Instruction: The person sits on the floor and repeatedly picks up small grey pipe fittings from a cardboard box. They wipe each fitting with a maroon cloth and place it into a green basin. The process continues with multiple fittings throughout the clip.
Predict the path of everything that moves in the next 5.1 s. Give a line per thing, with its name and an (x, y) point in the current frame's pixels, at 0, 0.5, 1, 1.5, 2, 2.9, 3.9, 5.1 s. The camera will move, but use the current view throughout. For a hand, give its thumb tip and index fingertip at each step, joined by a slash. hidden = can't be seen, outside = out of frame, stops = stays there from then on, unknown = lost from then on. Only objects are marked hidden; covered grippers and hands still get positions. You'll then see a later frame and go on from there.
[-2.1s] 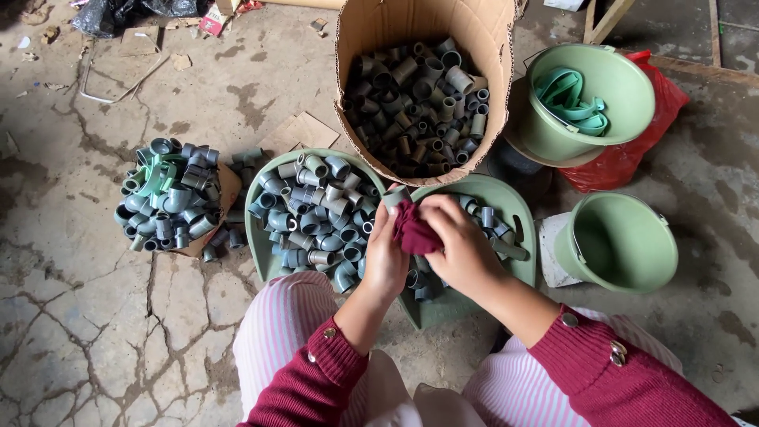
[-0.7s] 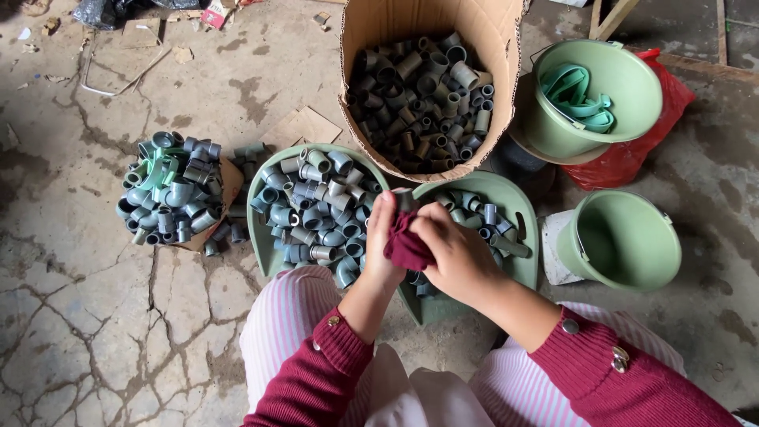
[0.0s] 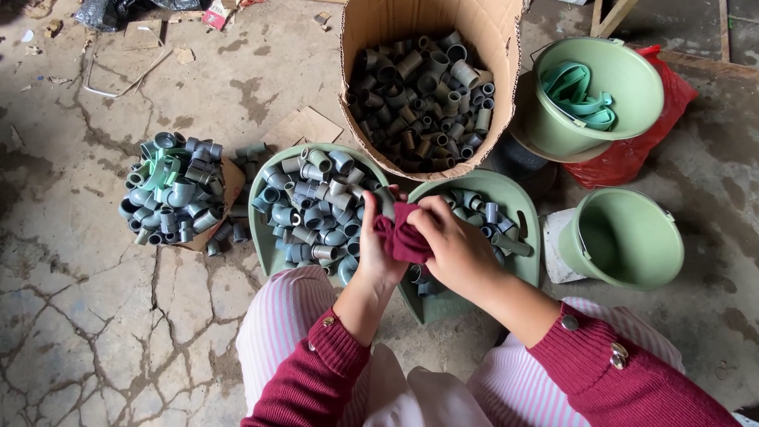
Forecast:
maroon cloth: (404, 235) (439, 221) (424, 274) (431, 222) (435, 263) (429, 230) (445, 218) (431, 240)
grey pipe fitting: (387, 204) (395, 206) (396, 220) (406, 220) (404, 249) (417, 195) (415, 215) (413, 219)
left hand: (365, 193)/(398, 187) (374, 204)/(402, 185) (385, 218)/(404, 188) (374, 186)/(412, 186) (389, 197)/(416, 188) (414, 208)/(418, 197) (404, 217)/(441, 208) (404, 209)/(438, 226)
right hand: (424, 250)/(411, 225) (434, 227)/(442, 204) (407, 278)/(409, 269) (427, 231)/(429, 205) (435, 270)/(419, 247) (449, 244)/(422, 207) (440, 208)/(444, 195) (440, 252)/(434, 218)

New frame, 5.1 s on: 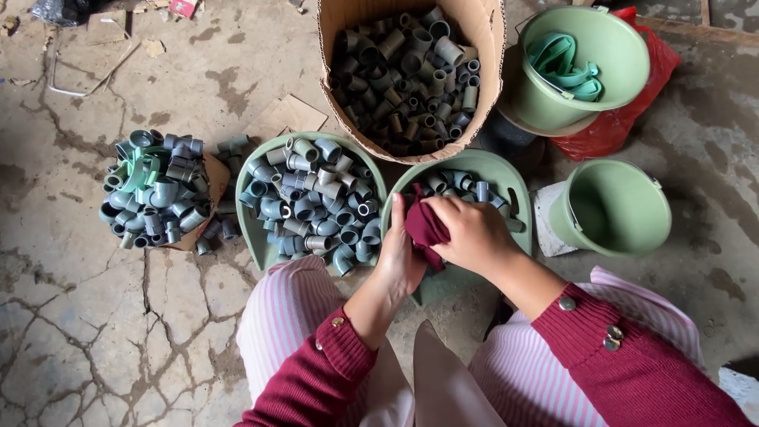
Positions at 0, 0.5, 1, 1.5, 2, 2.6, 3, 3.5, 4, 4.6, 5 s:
maroon cloth: (426, 225) (444, 230) (456, 261) (466, 225) (518, 160) (511, 150) (513, 122) (502, 133) (478, 142) (428, 210) (437, 216)
grey pipe fitting: (407, 205) (416, 214) (428, 226) (431, 204) (414, 241) (414, 250) stops
blue-grey threaded pipe fitting: hidden hidden hidden hidden hidden hidden hidden hidden (440, 131) (402, 197) (409, 215)
left hand: (397, 195)/(432, 210) (411, 197)/(420, 193) (408, 227)/(442, 207) (432, 211)/(457, 185) (414, 217)/(416, 234) (377, 171)/(355, 164) (434, 90)/(433, 89) (390, 168)/(382, 150) (431, 127)/(432, 134) (386, 191)/(392, 207) (397, 209)/(401, 222)
right hand: (436, 237)/(427, 202) (438, 230)/(434, 224) (449, 232)/(442, 250) (447, 234)/(450, 218) (503, 165)/(510, 162) (499, 152)/(507, 143) (513, 108)/(517, 114) (500, 122)/(506, 126) (464, 152)/(471, 128) (410, 181)/(415, 195) (423, 192)/(429, 204)

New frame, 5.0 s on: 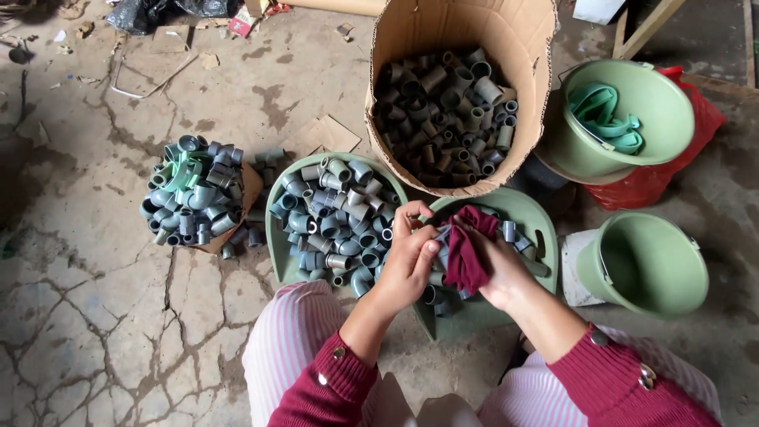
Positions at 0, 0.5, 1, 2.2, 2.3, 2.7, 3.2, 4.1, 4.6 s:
maroon cloth: (468, 249) (472, 253) (473, 255) (488, 253) stops
blue-grey threaded pipe fitting: (442, 246) (449, 237) (458, 230) hidden hidden hidden (463, 238) (466, 242) (452, 231)
left hand: (432, 239)/(434, 252) (433, 230)/(451, 237) (442, 233)/(445, 250) (452, 242)/(458, 254) (448, 241)/(456, 251) (456, 245)/(456, 259) (459, 246)/(457, 262) (464, 251)/(465, 258) (455, 236)/(447, 259)
right hand: (457, 224)/(462, 236) (460, 214)/(459, 233) (464, 221)/(458, 240) (474, 221)/(481, 234) (472, 227)/(476, 241) (476, 226)/(475, 241) (476, 223)/(466, 221) (475, 229)/(473, 238) (470, 225)/(473, 234)

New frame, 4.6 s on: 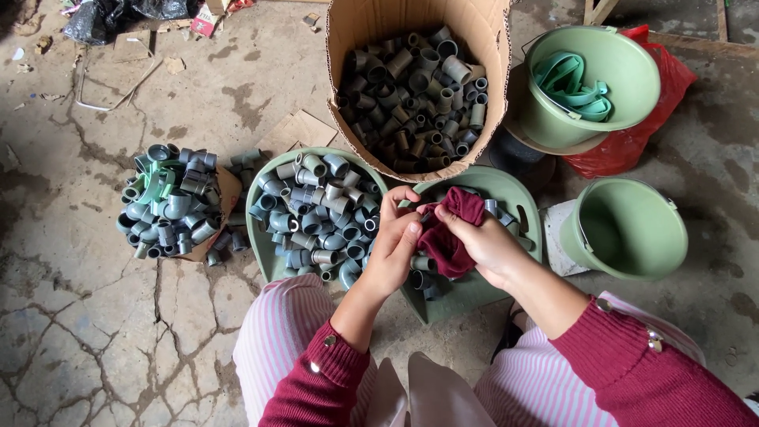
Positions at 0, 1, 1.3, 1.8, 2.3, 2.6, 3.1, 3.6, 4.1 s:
maroon cloth: (451, 234) (448, 213) (451, 212) (435, 230) (471, 221) (496, 193) (436, 240) (435, 300) (475, 241)
blue-grey threaded pipe fitting: (415, 216) (390, 198) (393, 202) (406, 216) (430, 215) (416, 209) (411, 220) (399, 274) (438, 222)
left hand: (415, 221)/(411, 245) (368, 197)/(384, 179) (369, 193)/(388, 186) (398, 204)/(412, 218) (433, 234)/(417, 224) (426, 222)/(386, 198) (401, 213)/(408, 186) (394, 217)/(431, 223) (423, 216)/(426, 240)
right hand: (432, 208)/(436, 217) (439, 205)/(444, 212) (435, 220)/(431, 195) (445, 233)/(416, 201) (458, 209)/(461, 224) (471, 183)/(487, 168) (414, 246)/(419, 215) (419, 280)/(420, 279) (446, 249)/(462, 225)

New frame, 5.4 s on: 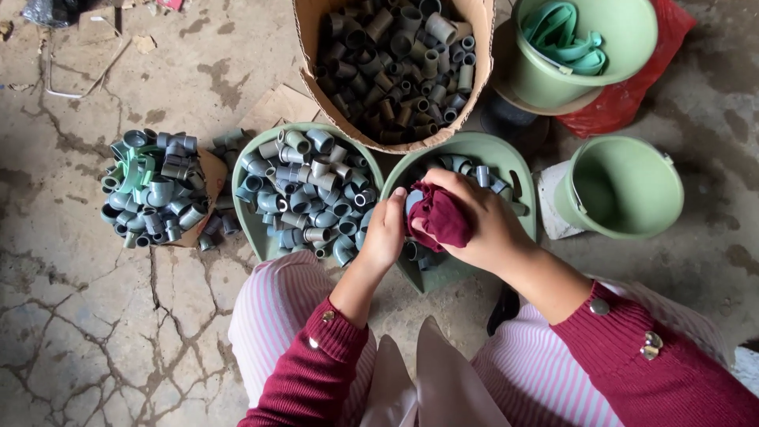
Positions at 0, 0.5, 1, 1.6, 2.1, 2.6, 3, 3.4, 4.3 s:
maroon cloth: (440, 217) (487, 169) (471, 176) (464, 141) (442, 134) (440, 136) (480, 121) (455, 200) (445, 224)
blue-grey threaded pipe fitting: (414, 203) (430, 207) (428, 213) (426, 217) (426, 217) (426, 217) (426, 217) hidden hidden
teal-grey pipe coupling: hidden hidden hidden hidden hidden hidden (436, 125) (430, 208) (412, 227)
left hand: (405, 190)/(416, 219) (415, 199)/(419, 203) (411, 226)/(404, 229) (337, 85)/(356, 102) (365, 98)/(353, 92) (368, 107)/(370, 99) (427, 98)/(439, 90) (433, 213)/(438, 192) (383, 207)/(383, 189)
right hand: (426, 229)/(422, 177) (479, 186)/(483, 144) (475, 191)/(471, 149) (466, 155)/(462, 122) (444, 142)/(436, 118) (441, 149)/(436, 120) (462, 120)/(476, 103) (434, 199)/(441, 187) (430, 214)/(425, 213)

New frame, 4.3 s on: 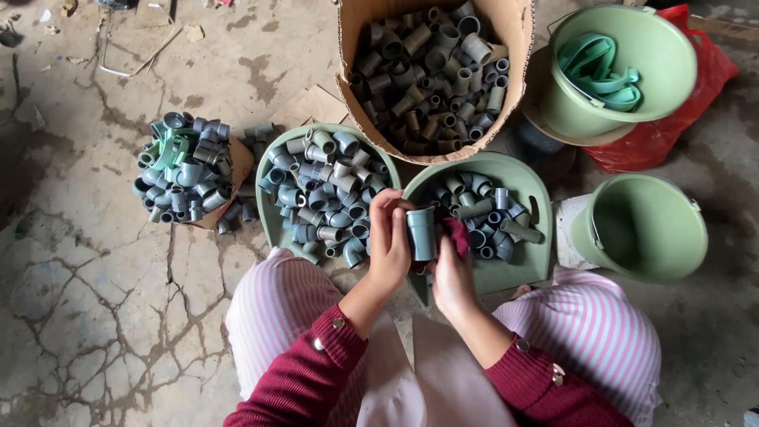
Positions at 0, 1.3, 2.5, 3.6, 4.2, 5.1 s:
maroon cloth: (454, 236) (429, 237) (446, 228) (430, 236) (461, 220) (422, 228)
teal-grey pipe coupling: (421, 234) hidden hidden hidden (427, 216) (401, 209)
left hand: (396, 211)/(399, 193) (399, 205)/(407, 196) (416, 199)/(421, 180) (401, 199)/(402, 186) (419, 202)/(436, 187) (408, 222)/(412, 193)
right hand: (440, 225)/(436, 223) (417, 242)/(420, 229) (429, 229)/(444, 221) (417, 238)/(420, 225) (443, 208)/(443, 211) (411, 245)/(416, 217)

